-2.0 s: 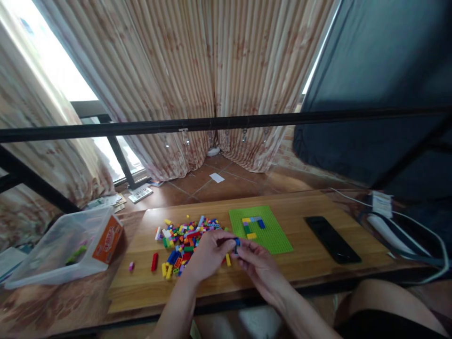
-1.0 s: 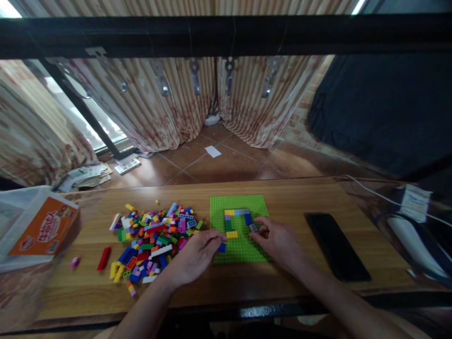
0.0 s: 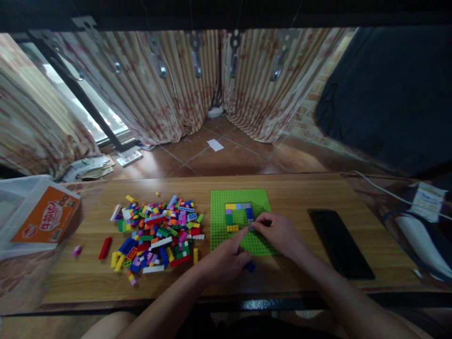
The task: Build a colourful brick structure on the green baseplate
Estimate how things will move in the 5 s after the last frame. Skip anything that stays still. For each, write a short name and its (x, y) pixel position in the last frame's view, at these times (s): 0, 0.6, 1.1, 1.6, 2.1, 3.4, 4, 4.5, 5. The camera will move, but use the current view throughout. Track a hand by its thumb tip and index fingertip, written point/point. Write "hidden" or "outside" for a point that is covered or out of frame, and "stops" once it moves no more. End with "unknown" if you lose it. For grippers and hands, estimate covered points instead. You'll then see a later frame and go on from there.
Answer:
dark blue brick: (251, 266) (251, 266) (251, 254) (252, 244) (248, 248) (246, 228) stops
left hand: (250, 256)/(258, 231) (251, 257)/(258, 224) (251, 265)/(253, 227) (244, 233)/(247, 237) (246, 246)/(249, 252) (233, 237)/(242, 227) (238, 243)/(242, 228) (237, 243)/(243, 230) (238, 240)/(242, 230)
right hand: (253, 222)/(254, 227) (252, 222)/(255, 227) (253, 224)/(257, 228) (258, 221)/(257, 226) (248, 249)/(242, 244) (250, 228)/(244, 224) (251, 224)/(256, 231) (248, 225)/(255, 229) (247, 226)/(254, 229)

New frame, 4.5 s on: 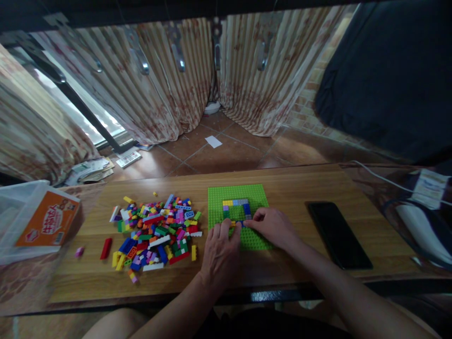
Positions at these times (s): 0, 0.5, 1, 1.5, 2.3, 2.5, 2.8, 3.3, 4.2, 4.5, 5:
left hand: (235, 239)/(240, 225) (235, 236)/(239, 226) (224, 225)/(227, 209) (235, 239)/(236, 223) (233, 238)/(238, 224) (236, 238)/(238, 223) (236, 237)/(237, 219) (166, 203)/(166, 192) (154, 242)/(166, 233) (157, 235)/(165, 232) (167, 216)/(170, 214)
right hand: (245, 221)/(253, 225) (244, 221)/(252, 225) (260, 208)/(260, 215) (264, 216)/(247, 204) (253, 219)/(240, 205) (259, 217)/(244, 205) (257, 209)/(247, 193) (236, 226)/(232, 202) (248, 205)/(247, 189) (249, 204)/(248, 190) (241, 206)/(239, 200)

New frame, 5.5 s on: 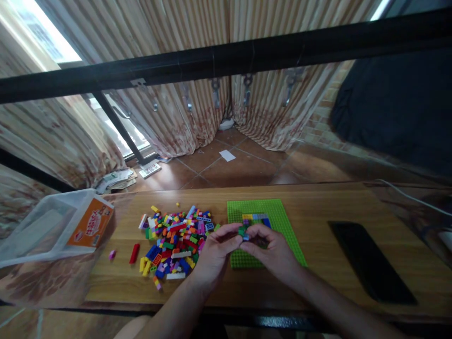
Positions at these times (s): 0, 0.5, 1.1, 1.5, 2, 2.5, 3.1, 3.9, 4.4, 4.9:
thin light blue brick: (245, 238) (243, 247) hidden hidden hidden hidden (244, 256) (263, 226) (257, 233) (259, 233)
green brick: (242, 231) (220, 221) hidden hidden hidden hidden hidden hidden hidden hidden
left hand: (243, 239)/(239, 226) (219, 224)/(220, 215) (180, 247)/(185, 243) (145, 229)/(153, 226) (147, 228)/(155, 229) (158, 225)/(165, 227) (242, 251)/(247, 257) (238, 242)/(243, 241) (244, 248)/(252, 233) (245, 249)/(254, 234)
right hand: (242, 245)/(245, 242) (240, 254)/(242, 252) (198, 247)/(193, 243) (192, 232)/(190, 233) (209, 223)/(209, 223) (207, 222)/(208, 225) (248, 258)/(246, 259) (270, 227)/(267, 229) (265, 234)/(262, 235) (266, 231)/(263, 233)

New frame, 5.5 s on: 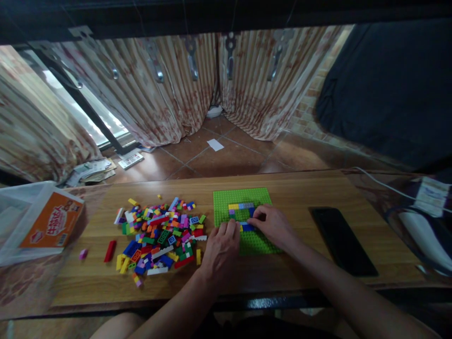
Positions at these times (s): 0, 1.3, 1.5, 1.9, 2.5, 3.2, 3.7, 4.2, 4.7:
orange brick: hidden hidden hidden hidden (164, 230) (220, 222) (187, 212) hidden hidden
thin white brick: hidden hidden hidden hidden hidden hidden hidden (189, 218) (180, 209)
left hand: (232, 238)/(240, 226) (150, 201)/(157, 195) (143, 200)/(151, 194) (135, 198)/(142, 193) (147, 200)/(156, 198) (190, 212)/(195, 222) (186, 213)/(194, 207) (194, 218)/(204, 218) (184, 212)/(188, 209)
right hand: (249, 219)/(254, 222) (251, 217)/(257, 220) (227, 236)/(230, 236) (154, 274)/(154, 258) (163, 238)/(168, 224) (193, 218)/(195, 213) (188, 236)/(183, 236) (191, 211)/(193, 212) (199, 219)/(199, 217)

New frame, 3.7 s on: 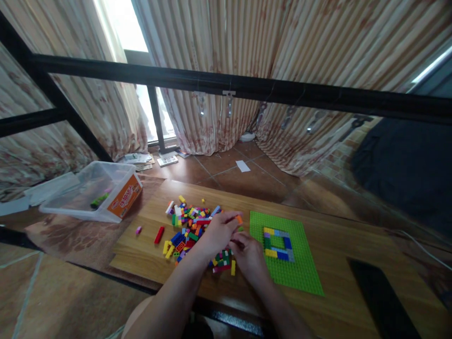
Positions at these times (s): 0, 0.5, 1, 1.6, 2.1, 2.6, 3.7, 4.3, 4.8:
thin white brick: hidden (241, 226) (236, 216) (255, 225) (284, 236) (281, 234) stops
left hand: (241, 221)/(245, 218) (245, 228)/(253, 230) (239, 219)/(241, 219) (256, 227)/(257, 226) (264, 238)/(270, 227) (264, 244)/(272, 234) (261, 246)/(271, 232) stops
right hand: (231, 242)/(226, 240) (246, 221)/(243, 222) (244, 230)/(241, 229) (260, 234)/(256, 228) (291, 239)/(286, 241) (285, 236)/(281, 239) (285, 234)/(280, 238) (284, 233)/(281, 235) (283, 232)/(283, 234)

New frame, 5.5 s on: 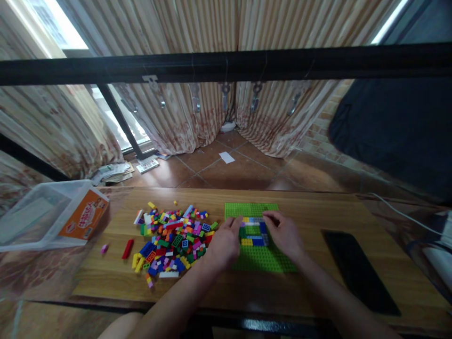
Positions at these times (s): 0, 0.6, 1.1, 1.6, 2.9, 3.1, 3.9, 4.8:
small orange brick: hidden hidden (209, 242) (214, 238) (275, 240) (272, 235) hidden hidden
left hand: (234, 236)/(243, 217) (201, 214)/(207, 211) (188, 208)/(194, 201) (181, 208)/(188, 203) (214, 241)/(221, 243) (213, 241)/(222, 240) (215, 237)/(217, 241) (213, 231)/(214, 235)
right hand: (265, 217)/(261, 216) (267, 246)/(259, 219) (233, 253)/(226, 251) (214, 240)/(215, 233) (272, 243)/(273, 238) (272, 238)/(270, 233) (260, 230)/(260, 231) (263, 225)/(277, 215)

